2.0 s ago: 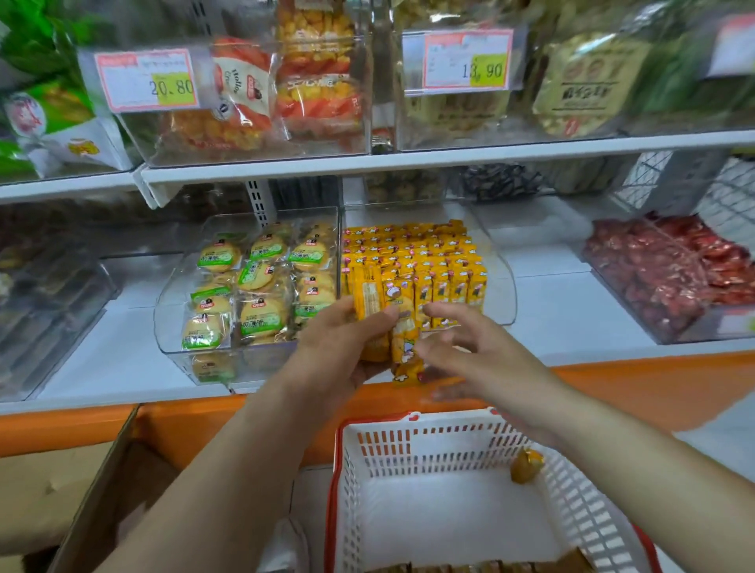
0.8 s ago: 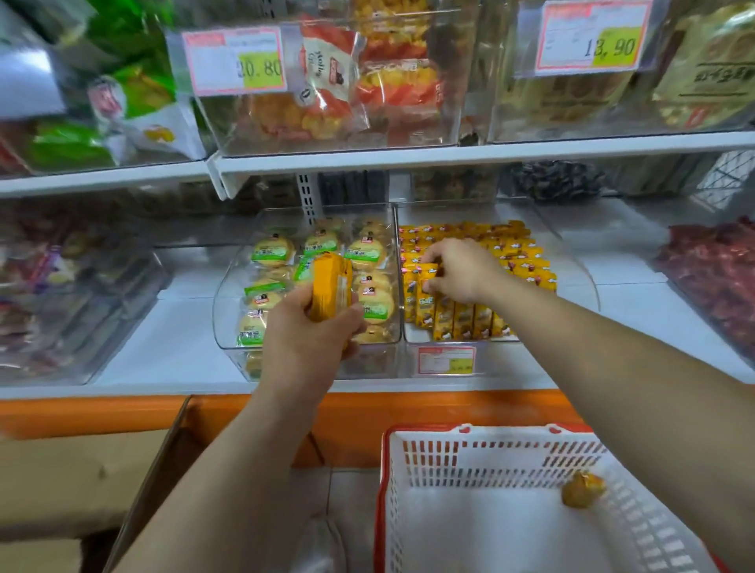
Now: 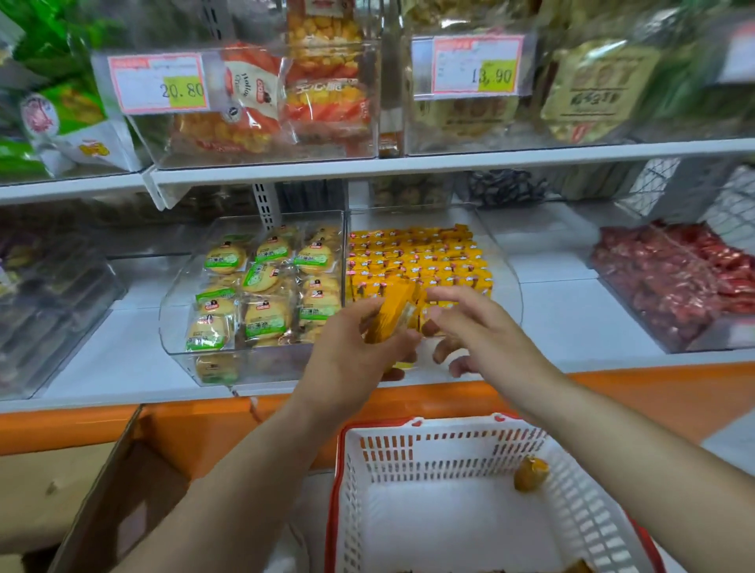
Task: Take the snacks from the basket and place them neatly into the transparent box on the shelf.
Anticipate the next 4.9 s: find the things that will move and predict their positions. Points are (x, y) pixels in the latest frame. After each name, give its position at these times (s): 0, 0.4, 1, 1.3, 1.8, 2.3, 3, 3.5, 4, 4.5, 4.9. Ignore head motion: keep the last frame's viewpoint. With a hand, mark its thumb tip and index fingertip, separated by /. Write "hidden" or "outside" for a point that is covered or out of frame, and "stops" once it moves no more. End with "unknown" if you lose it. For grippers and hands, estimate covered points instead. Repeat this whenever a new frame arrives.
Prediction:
yellow wrapped snack bar: (395, 314) (466, 331) (424, 328) (394, 336) (395, 264) (368, 274) (359, 311) hidden hidden hidden hidden
left hand: (416, 328)/(415, 314) (475, 345)/(460, 310) (416, 316)/(401, 293) (400, 315)/(382, 296) (361, 334)/(335, 313) (360, 331)/(337, 318) (364, 330)/(342, 318) (419, 325)/(407, 323) (420, 328)/(404, 316) (429, 321)/(435, 247) (432, 320)/(438, 244)
right hand: (427, 307)/(417, 296) (464, 314)/(458, 294) (434, 345)/(440, 321) (400, 336)/(404, 287) (399, 274)/(417, 244) (375, 280)/(381, 252) (381, 299)/(391, 268) (429, 315)/(432, 319) (422, 327)/(421, 316) (489, 277)/(501, 231) (489, 301)/(502, 239)

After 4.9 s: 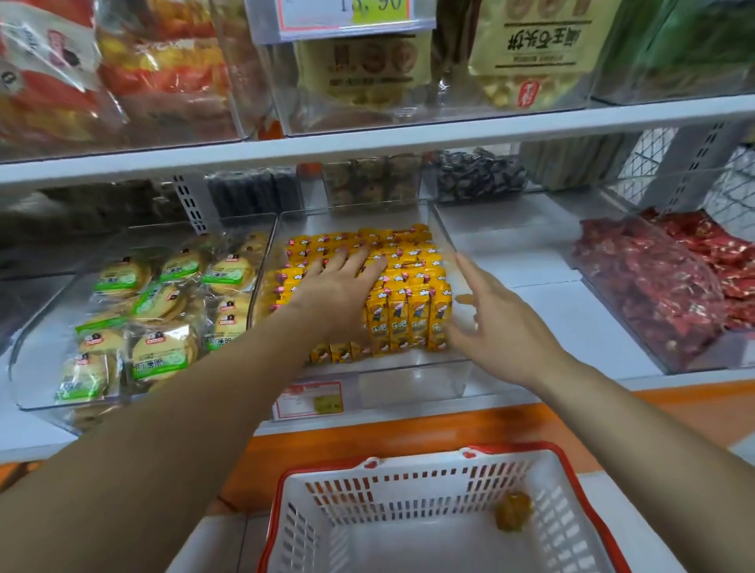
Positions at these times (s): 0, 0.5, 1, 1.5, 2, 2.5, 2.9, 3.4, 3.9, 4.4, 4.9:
yellow wrapped snack bar: hidden hidden hidden hidden hidden hidden hidden outside outside outside (400, 556)
left hand: (381, 343)/(386, 249) (449, 327)/(434, 246) (282, 338)/(240, 284) (290, 361)/(262, 329) (286, 362)/(261, 329) (379, 539)/(370, 501) outside outside outside outside outside/(415, 571)
right hand: (440, 322)/(452, 244) (446, 331)/(464, 257) (331, 334)/(342, 266) (316, 351)/(291, 269) (283, 330)/(299, 261) (434, 501)/(434, 451) outside outside outside outside outside

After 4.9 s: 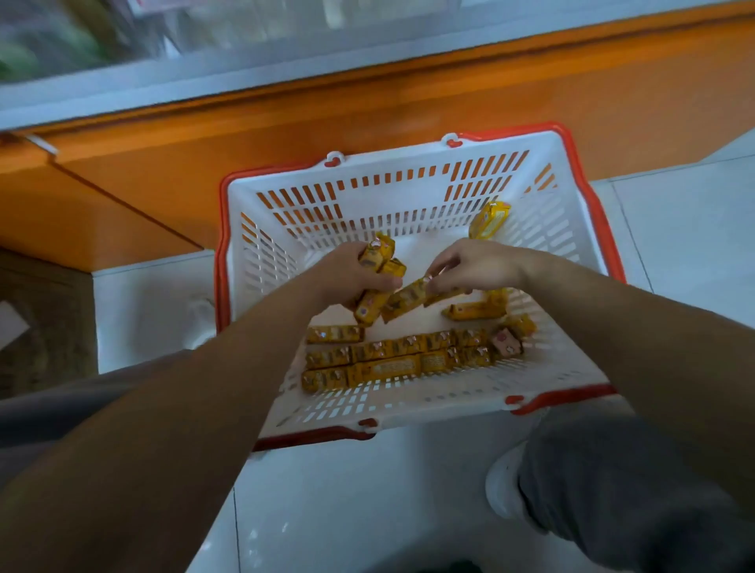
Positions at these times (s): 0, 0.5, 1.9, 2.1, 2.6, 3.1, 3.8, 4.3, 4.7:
yellow wrapped snack bar: (446, 289) (609, 58) outside outside outside outside outside outside outside
yellow wrapped snack bar: (407, 298) (476, 152) hidden outside outside outside outside outside outside
yellow wrapped snack bar: (377, 295) (396, 147) hidden hidden hidden hidden hidden outside outside
yellow wrapped snack bar: (373, 255) (341, 26) hidden hidden hidden outside outside outside outside
left hand: (403, 281)/(388, 267) (505, 45)/(422, 44) unknown
right hand: (422, 285)/(422, 286) outside/(544, 7) unknown

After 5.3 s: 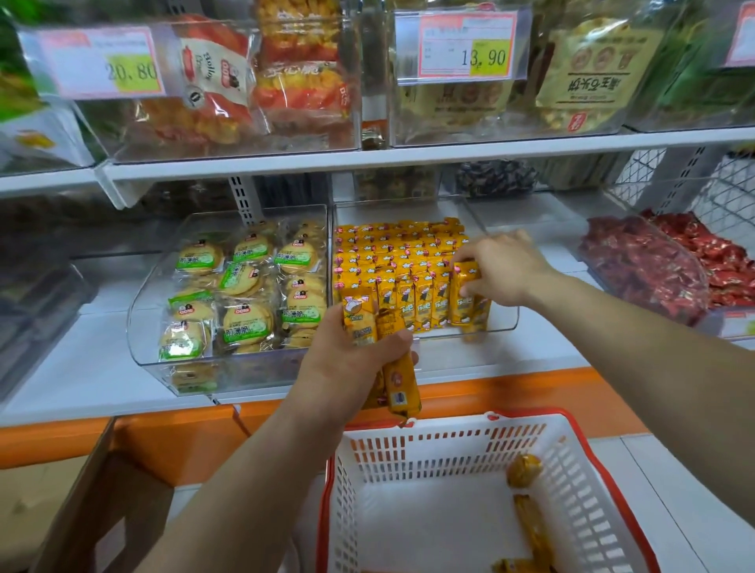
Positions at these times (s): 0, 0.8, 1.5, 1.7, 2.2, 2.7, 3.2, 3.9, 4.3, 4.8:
yellow wrapped snack bar: (464, 293) (460, 309) stops
yellow wrapped snack bar: (399, 363) (428, 349) (459, 333) (477, 319) (440, 295) (439, 308) hidden hidden (437, 312) (437, 312)
yellow wrapped snack bar: (362, 333) (391, 340) (396, 337) (405, 350) (400, 357) (386, 350) (452, 361) (436, 324) (419, 294) (424, 309)
left hand: (407, 328)/(389, 309) (433, 326)/(421, 310) (435, 322)/(421, 306) (445, 343)/(431, 325) (417, 350)/(413, 331) (404, 332)/(394, 315) (469, 352)/(476, 343) (435, 300)/(411, 272) (420, 287)/(407, 260) (427, 306)/(418, 284)
right hand: (455, 292)/(449, 258) (452, 358)/(449, 330) (475, 349)/(485, 321) (493, 320)/(502, 287) (438, 287)/(432, 263) (441, 300)/(440, 268) (467, 323)/(451, 298) (450, 348)/(456, 335) (503, 300)/(523, 260) (472, 334)/(501, 273)

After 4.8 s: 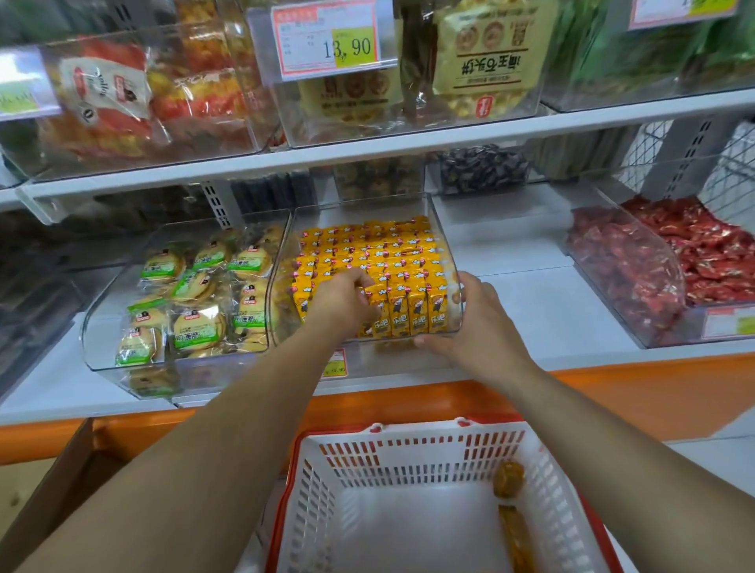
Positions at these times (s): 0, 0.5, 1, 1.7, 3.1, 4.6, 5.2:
yellow wrapped snack bar: (508, 479) (508, 479) (508, 479) (492, 498) (486, 534) (427, 431) (390, 413)
yellow wrapped snack bar: (516, 539) (516, 539) (516, 539) (516, 539) (470, 543) (365, 441) (321, 423)
yellow wrapped snack bar: hidden hidden hidden hidden outside (353, 415) (316, 396)
yellow wrapped snack bar: hidden hidden hidden hidden outside (320, 415) (282, 399)
left hand: (380, 308)/(371, 285) (364, 333)/(362, 325) (427, 522)/(421, 511) outside outside (386, 418)/(370, 381) (341, 402)/(339, 361)
right hand: (412, 337)/(447, 272) (456, 374)/(471, 333) (503, 487)/(504, 478) (491, 520)/(501, 496) (475, 548)/(482, 534) (403, 432)/(400, 401) (401, 399)/(386, 380)

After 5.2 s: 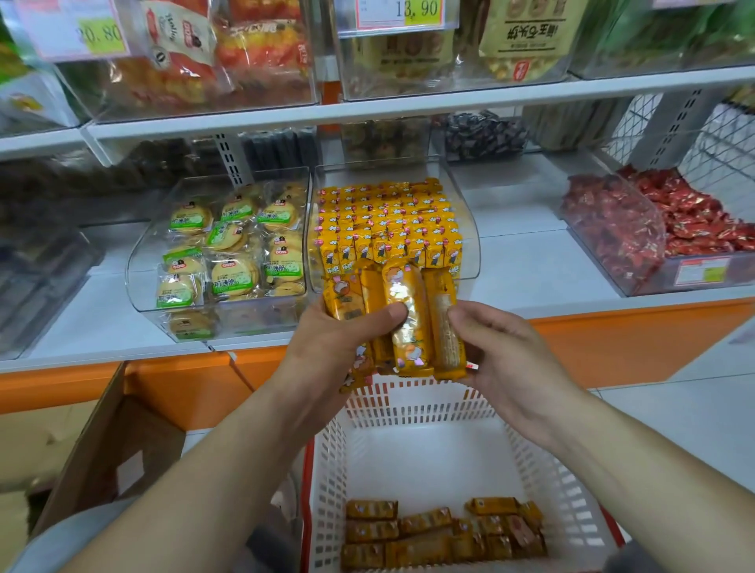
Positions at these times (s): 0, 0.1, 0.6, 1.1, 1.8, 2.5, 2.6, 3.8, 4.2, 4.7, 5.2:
yellow wrapped snack bar: (445, 324) (447, 324) (459, 329) (443, 338) (359, 249) (358, 258) (348, 258) (348, 258) hidden hidden hidden
yellow wrapped snack bar: (408, 319) (392, 310) (368, 316) (358, 319) (295, 294) (317, 282) (333, 284) (356, 251) (361, 267) (365, 250) hidden
yellow wrapped snack bar: (376, 317) (360, 309) (339, 312) (331, 313) (272, 291) (292, 279) (308, 280) (280, 290) (278, 292) (366, 301) (418, 288)
yellow wrapped snack bar: (348, 319) (333, 312) (311, 314) (302, 314) (244, 290) (265, 277) (283, 278) (248, 288) (247, 290) (334, 303) (365, 317)
left hand: (406, 315)/(389, 292) (390, 307)/(375, 286) (366, 309)/(353, 290) (356, 313)/(343, 292) (298, 286)/(278, 270) (318, 272)/(297, 259) (334, 275)/(314, 261) (288, 274)/(287, 274) (287, 273)/(286, 273) (374, 290)/(373, 289) (407, 301)/(403, 291)
right hand: (450, 315)/(429, 307) (454, 313)/(432, 312) (451, 310)/(437, 317) (443, 309)/(411, 325) (368, 246)/(375, 225) (370, 240)/(377, 209) (368, 234)/(372, 201) (362, 248)/(361, 227) (363, 266)/(362, 245) (393, 281)/(381, 261) (438, 268)/(420, 247)

